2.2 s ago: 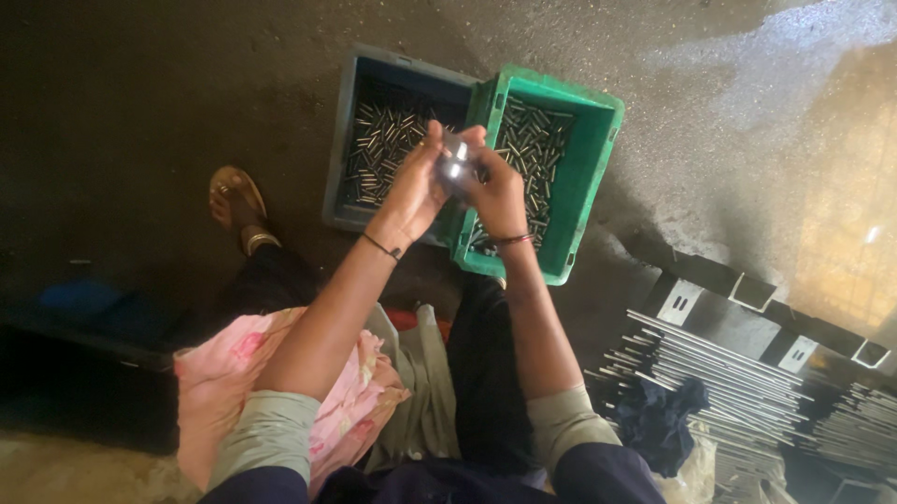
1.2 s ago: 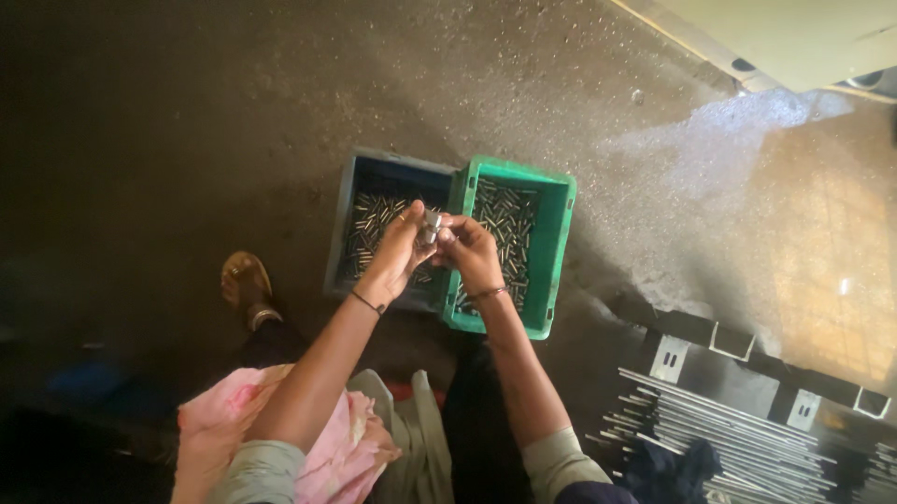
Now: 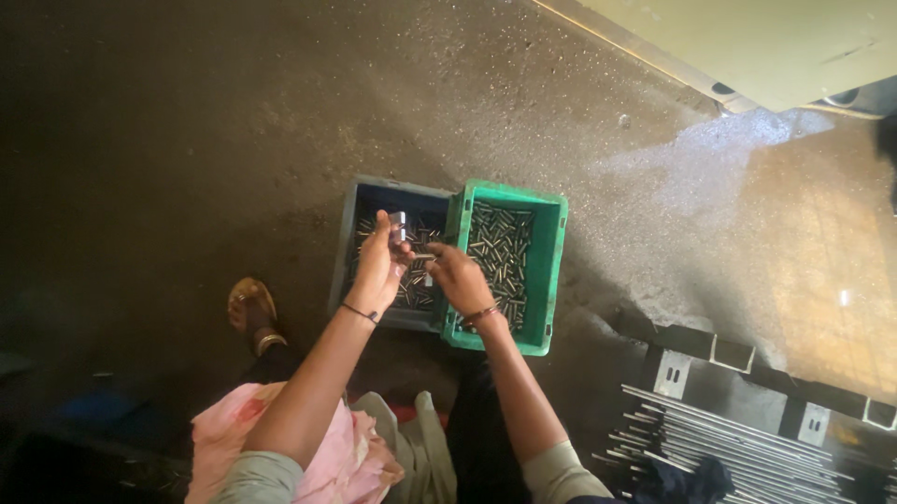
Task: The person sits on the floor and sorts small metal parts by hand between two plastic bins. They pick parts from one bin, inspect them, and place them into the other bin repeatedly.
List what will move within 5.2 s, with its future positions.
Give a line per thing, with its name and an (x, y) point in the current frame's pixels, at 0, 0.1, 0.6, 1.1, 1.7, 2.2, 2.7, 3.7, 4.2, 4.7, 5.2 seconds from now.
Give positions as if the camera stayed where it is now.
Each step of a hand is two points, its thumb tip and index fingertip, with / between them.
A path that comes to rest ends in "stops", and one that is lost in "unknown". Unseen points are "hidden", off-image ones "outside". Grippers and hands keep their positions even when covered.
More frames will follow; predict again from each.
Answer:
small steel gauge block: (398, 227) (402, 227) (411, 238) (414, 238) (412, 238) (412, 235) (415, 237) (414, 238) (435, 231) (427, 234) (428, 241)
handful of metal pins: hidden hidden hidden hidden (484, 282) (503, 272) (495, 267) (503, 269) (460, 270) (438, 272) (419, 274)
single metal pin: (423, 256) (451, 238) hidden hidden hidden hidden hidden hidden hidden hidden hidden
left hand: (379, 215)/(395, 230) (383, 218)/(399, 233) (394, 226)/(411, 239) (399, 227)/(412, 242) (397, 225)/(411, 240) (396, 226)/(411, 239) (398, 228)/(414, 242) (398, 229)/(414, 245) (417, 240)/(443, 239) (409, 233)/(413, 252) (406, 239)/(431, 247)
right hand: (429, 262)/(431, 246) (456, 249)/(458, 238) (460, 263)/(472, 237) (462, 318)/(468, 281) (462, 313)/(466, 278) (509, 257)/(507, 257) (509, 248)/(492, 259) (523, 246)/(512, 252) (494, 261)/(475, 256) (421, 272)/(411, 270) (446, 237)/(439, 227)

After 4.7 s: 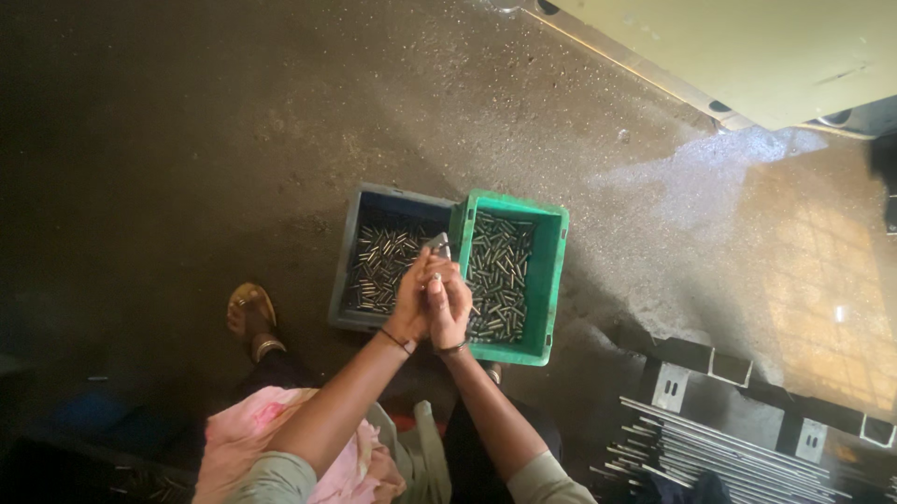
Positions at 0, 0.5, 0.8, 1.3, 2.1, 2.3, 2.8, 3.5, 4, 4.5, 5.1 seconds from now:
small steel gauge block: (439, 245) (438, 252) (437, 256) (442, 263) (435, 258) (436, 259) (434, 255) (441, 265) (431, 254) (426, 253) (433, 260)
handful of metal pins: (448, 282) (429, 284) (430, 286) (430, 292) (425, 288) (425, 288) (425, 286) (430, 292) (422, 284) stops
left hand: (421, 243)/(426, 261) (417, 250)/(441, 259) (421, 246)/(444, 263) (427, 249)/(450, 264) (421, 246)/(444, 261) (423, 245)/(441, 264) (419, 243)/(440, 258) (425, 245)/(446, 266) (412, 242)/(431, 263) (408, 240)/(433, 262) (415, 241)/(439, 263)
right hand: (435, 280)/(425, 278) (457, 248)/(450, 238) (457, 257)/(450, 249) (455, 265)/(456, 260) (449, 268)/(455, 260) (442, 275)/(448, 258) (447, 267)/(446, 262) (451, 265)/(449, 263) (429, 276)/(442, 270) (461, 261)/(465, 259) (443, 264)/(441, 259)

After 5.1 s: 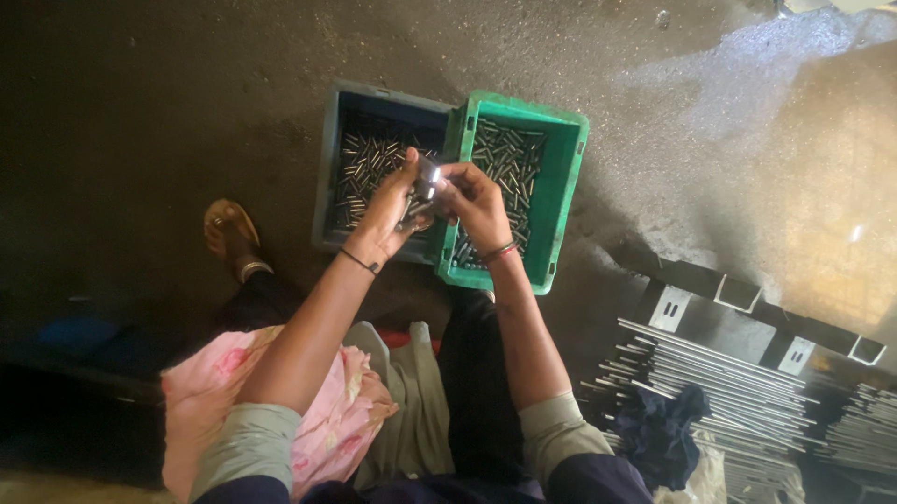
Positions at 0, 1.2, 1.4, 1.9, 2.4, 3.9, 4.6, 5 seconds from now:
small steel gauge block: (428, 178) (418, 175) (425, 178) (394, 153) (402, 158) (406, 160) (415, 169) (384, 156)
handful of metal pins: (416, 209) (413, 210) (414, 211) (392, 185) (399, 183) (402, 185) (413, 201) (395, 185)
left hand: (406, 155)/(435, 181) (397, 148)/(424, 176) (403, 153)/(432, 182) (364, 137)/(390, 160) (379, 151)/(412, 169) (386, 152)/(408, 172) (389, 147)/(421, 177) (355, 139)/(387, 161)
right hand: (440, 182)/(438, 176) (443, 180)/(435, 175) (443, 181)/(437, 175) (420, 193)/(417, 172) (408, 214)/(402, 198) (403, 223)/(399, 209) (452, 182)/(440, 175) (404, 206)/(422, 197)

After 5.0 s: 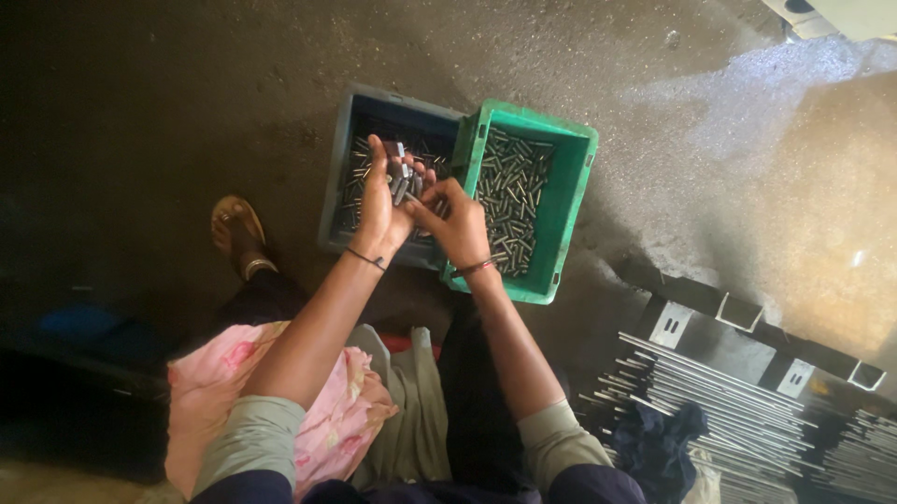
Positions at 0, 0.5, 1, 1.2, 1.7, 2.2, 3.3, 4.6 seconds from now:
small steel gauge block: (395, 158) (426, 173) (424, 170) (400, 161) (410, 165) (430, 177) (413, 169) (423, 172)
handful of metal pins: (405, 188) (419, 201) (421, 197) (411, 188) (416, 191) (426, 201) (414, 195) (420, 201)
left hand: (368, 140)/(398, 163) (404, 144)/(430, 173) (399, 148)/(428, 177) (373, 142)/(400, 163) (387, 144)/(417, 165) (408, 149)/(436, 172) (385, 147)/(416, 168) (401, 143)/(445, 158)
right hand: (412, 208)/(430, 201) (449, 188)/(450, 174) (470, 181)/(457, 181) (441, 185)/(448, 184) (457, 185)/(455, 168) (448, 186)/(446, 178) (436, 190)/(446, 183) (452, 187)/(447, 176)

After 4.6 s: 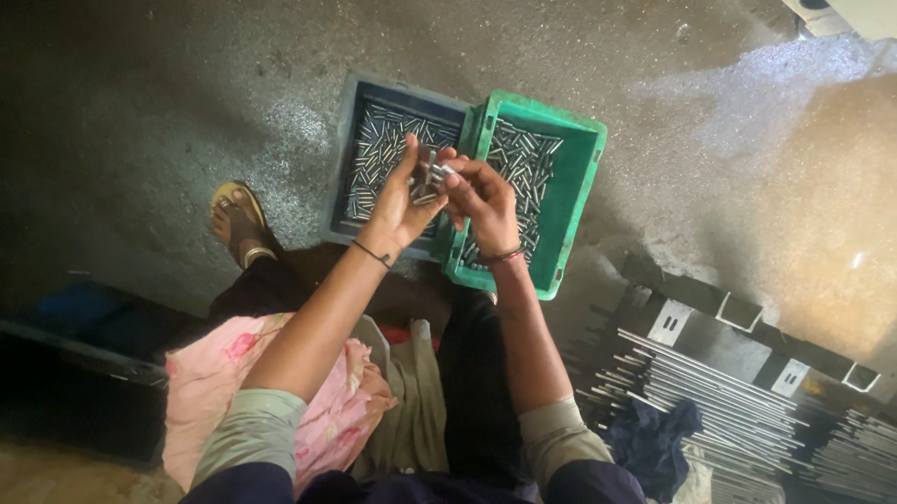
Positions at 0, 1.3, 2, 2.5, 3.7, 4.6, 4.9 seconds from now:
left hand: (405, 133)/(450, 150) (418, 142)/(470, 157) (404, 137)/(457, 147) (409, 140)/(458, 152) (398, 135)/(446, 147) (414, 145)/(459, 161) (421, 144)/(462, 158)
right hand: (456, 180)/(452, 169) (451, 186)/(451, 177) (465, 177)/(461, 180) (469, 181)/(457, 167) (433, 197)/(441, 183) (459, 176)/(450, 170) (456, 176)/(448, 172)

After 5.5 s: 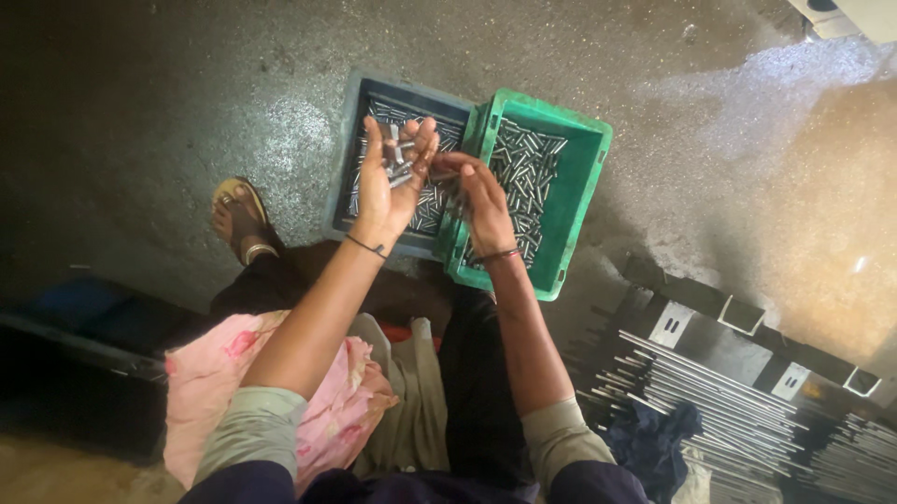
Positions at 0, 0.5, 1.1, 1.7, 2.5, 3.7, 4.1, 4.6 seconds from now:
small steel gauge block: (391, 143) (415, 157) (439, 176) (428, 169) (435, 175) (433, 171) (437, 172) (416, 159)
handful of metal pins: (399, 172) (418, 186) (430, 199) (421, 198) (426, 201) (426, 199) (429, 200) (421, 188)
left hand: (365, 122)/(408, 132) (396, 133)/(442, 148) (425, 138)/(462, 157) (409, 137)/(460, 148) (419, 141)/(464, 158) (415, 140)/(466, 153) (423, 141)/(465, 156) (398, 135)/(449, 141)
right hand: (469, 166)/(451, 161) (444, 179)/(448, 171) (459, 174)/(452, 170) (437, 188)/(450, 174) (457, 181)/(452, 170) (452, 177)/(442, 173) (454, 177)/(452, 169) (443, 183)/(442, 179)

